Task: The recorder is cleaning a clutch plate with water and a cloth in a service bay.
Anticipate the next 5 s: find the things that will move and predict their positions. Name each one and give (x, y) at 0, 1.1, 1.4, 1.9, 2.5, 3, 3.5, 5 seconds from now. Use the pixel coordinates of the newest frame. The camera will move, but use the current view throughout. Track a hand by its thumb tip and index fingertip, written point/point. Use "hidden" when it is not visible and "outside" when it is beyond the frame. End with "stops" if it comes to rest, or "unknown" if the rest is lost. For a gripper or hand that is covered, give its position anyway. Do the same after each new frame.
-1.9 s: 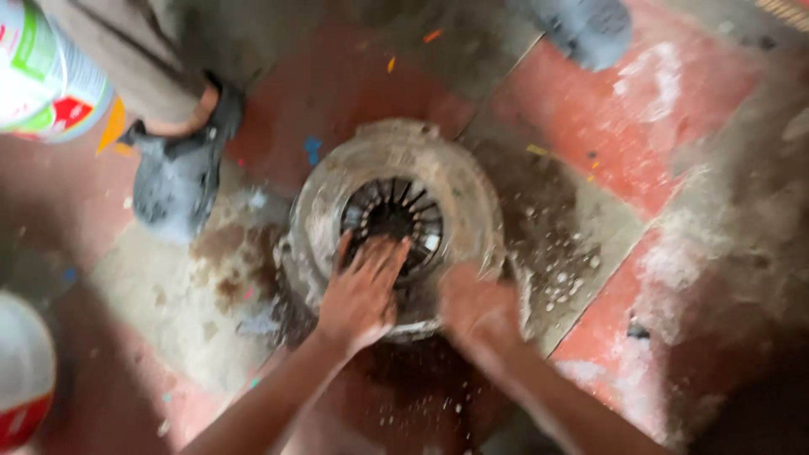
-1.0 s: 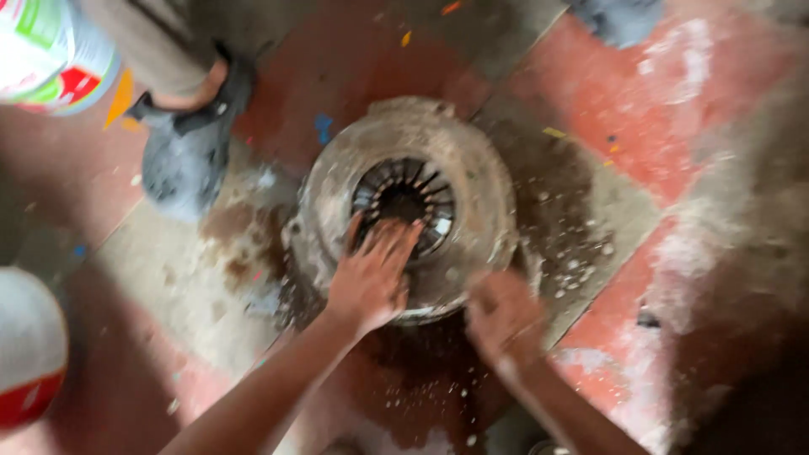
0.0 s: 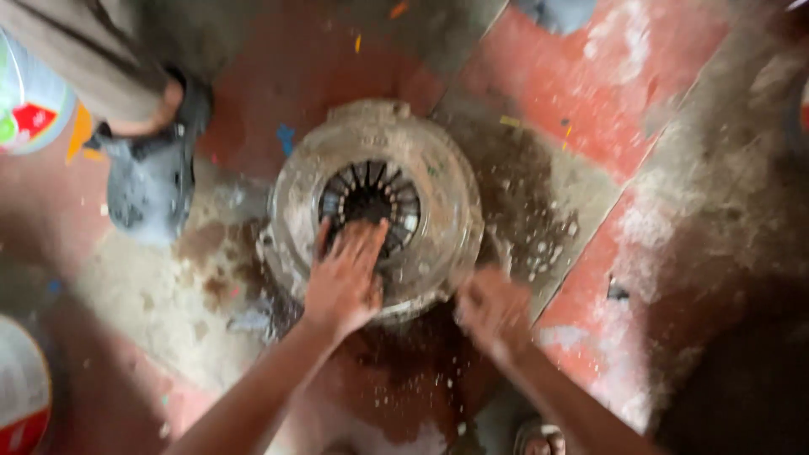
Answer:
round metal clutch pressure plate: (372, 210) (374, 213) (371, 216) (364, 213) (374, 211) (374, 211) (364, 259) (347, 263)
small soapy scrubbing cloth: hidden hidden hidden (472, 280) (485, 253) (493, 183) (458, 182) (408, 306)
left hand: (373, 275)/(380, 217) (376, 275)/(383, 218) (376, 276)/(380, 219) (316, 207)/(306, 162) (386, 113)/(379, 96) (380, 133)/(353, 101) (298, 203)/(245, 191) (360, 294)/(356, 275)
right hand: (462, 285)/(460, 290) (515, 278)/(476, 265) (482, 267)/(479, 266) (496, 286)/(479, 279) (500, 247)/(495, 250) (514, 181)/(489, 178) (461, 182)/(457, 177) (432, 315)/(431, 309)

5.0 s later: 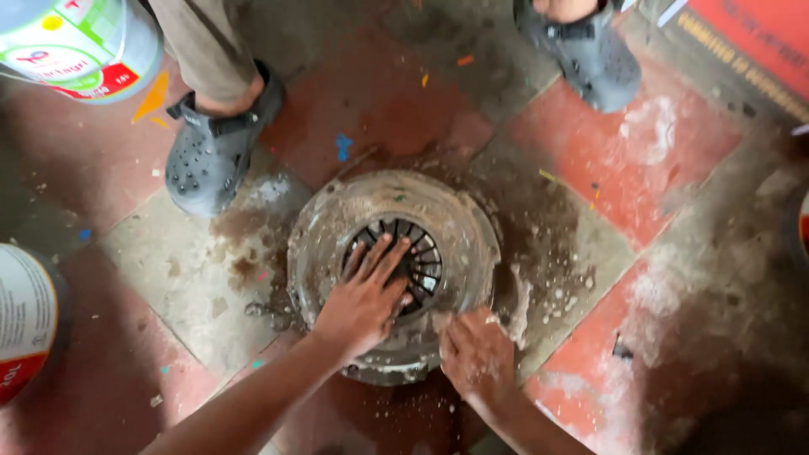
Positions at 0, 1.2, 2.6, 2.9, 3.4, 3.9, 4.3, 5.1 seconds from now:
round metal clutch pressure plate: (393, 272) (395, 269) (395, 263) (399, 267) (402, 267) (406, 263) (409, 260) (404, 266)
small soapy scrubbing cloth: (445, 324) (455, 311) (480, 259) (481, 314) (498, 288) (493, 273) (505, 277) (490, 292)
left hand: (403, 303)/(402, 284) (403, 301)/(401, 280) (408, 292)/(392, 291) (412, 290)/(394, 288) stops
right hand: (467, 337)/(466, 331) (475, 292)/(483, 293) (489, 278)/(487, 276) (481, 315)/(486, 312) (500, 306)/(500, 291) (501, 290)/(496, 282) (508, 287)/(505, 279) (489, 323)/(490, 306)

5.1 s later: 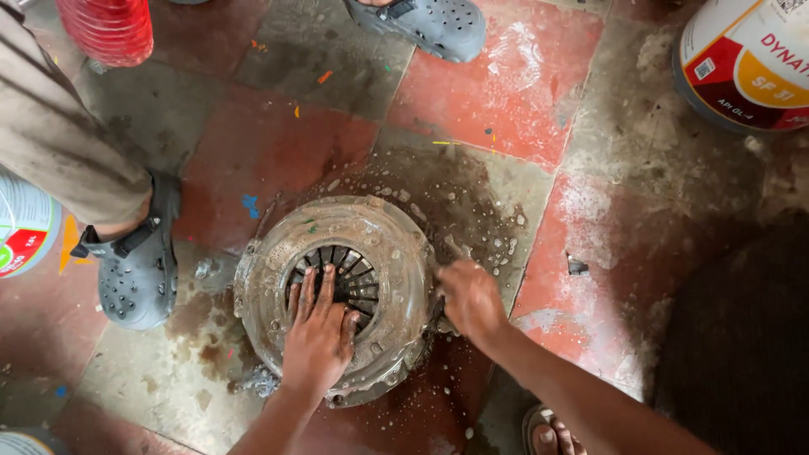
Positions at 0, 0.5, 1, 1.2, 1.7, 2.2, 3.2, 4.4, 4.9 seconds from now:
small soapy scrubbing cloth: (439, 274) (432, 262) (436, 269) (432, 304) (434, 304) (438, 300) (439, 251) (437, 289) hidden
left hand: (352, 311)/(342, 313) (354, 316)/(342, 304) (370, 286)/(354, 264) (364, 291)/(362, 271) stops
right hand: (451, 302)/(444, 287) (444, 291)/(433, 263) (439, 269)/(442, 254) (444, 290)/(437, 288) (449, 303)/(436, 280) (440, 303)/(444, 291) (443, 276)/(440, 270) (450, 269)/(448, 273) (442, 320)/(438, 307)

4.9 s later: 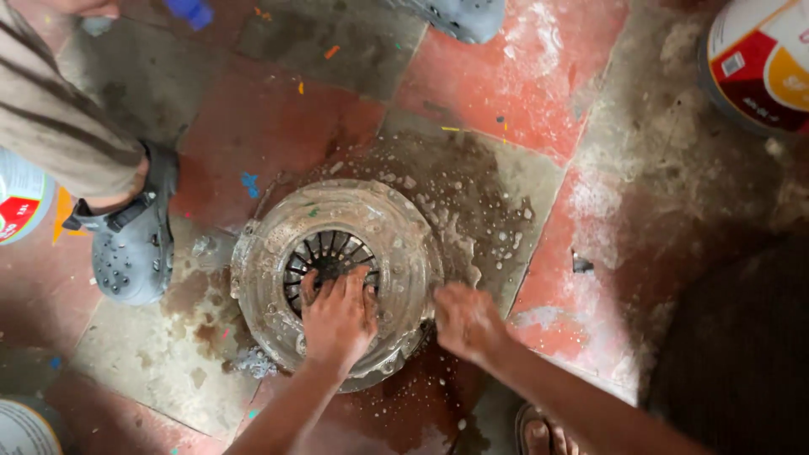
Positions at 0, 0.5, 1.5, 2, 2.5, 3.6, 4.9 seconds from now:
small soapy scrubbing cloth: hidden hidden hidden (444, 335) (423, 344) (346, 326) (398, 293)
left hand: (365, 288)/(362, 267) (366, 288)/(361, 268) (365, 290)/(361, 270) (369, 296)/(359, 272) (367, 302)/(357, 267) (323, 339)/(329, 297) (266, 272)/(243, 280)
right hand: (441, 312)/(438, 299) (434, 315)/(436, 315) (437, 325)/(438, 329) (435, 338)/(433, 349) (422, 350)/(417, 356) (363, 331)/(355, 321) (395, 288)/(395, 288)

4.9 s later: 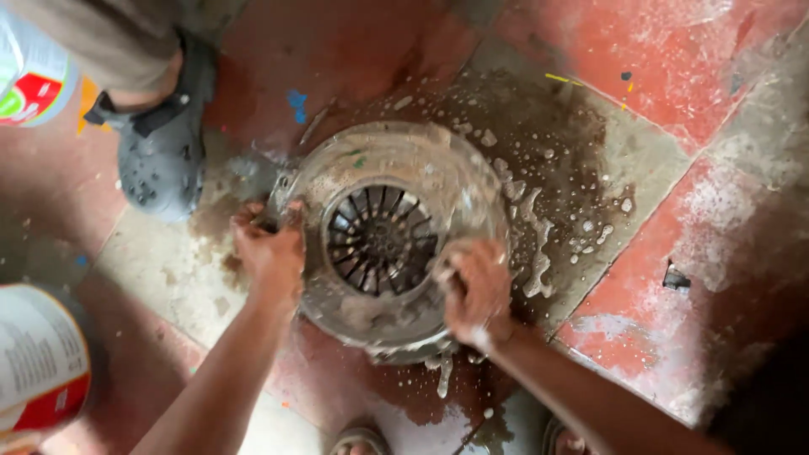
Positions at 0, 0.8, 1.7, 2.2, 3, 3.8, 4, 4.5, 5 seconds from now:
round metal clutch pressure plate: (387, 240) (408, 208) (412, 200) (398, 212) (401, 219) (412, 208) (423, 166) (406, 179) (397, 190)
small soapy scrubbing cloth: (446, 267) (477, 260) (459, 252) (472, 262) (488, 307) (550, 249) (546, 230) (536, 177) (533, 185)
left hand: (300, 205)/(274, 208) (352, 272)/(308, 246) (348, 264)/(321, 243) (350, 280)/(308, 206) (361, 275)/(351, 211) (410, 259)/(401, 238) (438, 218)/(425, 215) (429, 212)/(416, 208) (401, 227)/(405, 197)
right hand: (444, 260)/(444, 260) (467, 255)/(476, 239) (504, 258)/(502, 242) (492, 252)/(470, 241) (495, 290)/(501, 298) (580, 226)/(560, 213) (577, 208)/(552, 193) (552, 181)/(528, 171) (573, 227)/(543, 213)

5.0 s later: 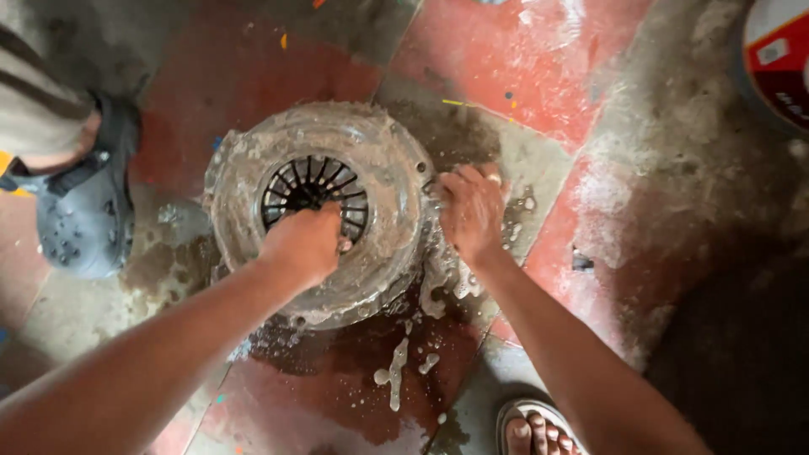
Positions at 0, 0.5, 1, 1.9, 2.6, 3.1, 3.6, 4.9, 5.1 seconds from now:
round metal clutch pressure plate: (317, 212) (317, 206) (320, 211) (304, 211) (301, 217) (305, 219) (297, 220) (312, 217) (312, 215)
small soapy scrubbing cloth: (437, 192) (427, 237) (437, 227) hidden (424, 234) (422, 241) hidden (381, 308) (396, 299)
left hand: (326, 245)/(326, 218) (335, 245)/(328, 225) (331, 247)/(329, 220) (331, 250)/(317, 233) stops
right hand: (476, 222)/(451, 216) (439, 232)/(431, 241) (449, 234)/(443, 229) (417, 257)/(415, 257) (427, 220)/(425, 239) (428, 241)/(418, 246) (421, 270)/(416, 267) (376, 311)/(369, 307) (387, 301)/(386, 294)

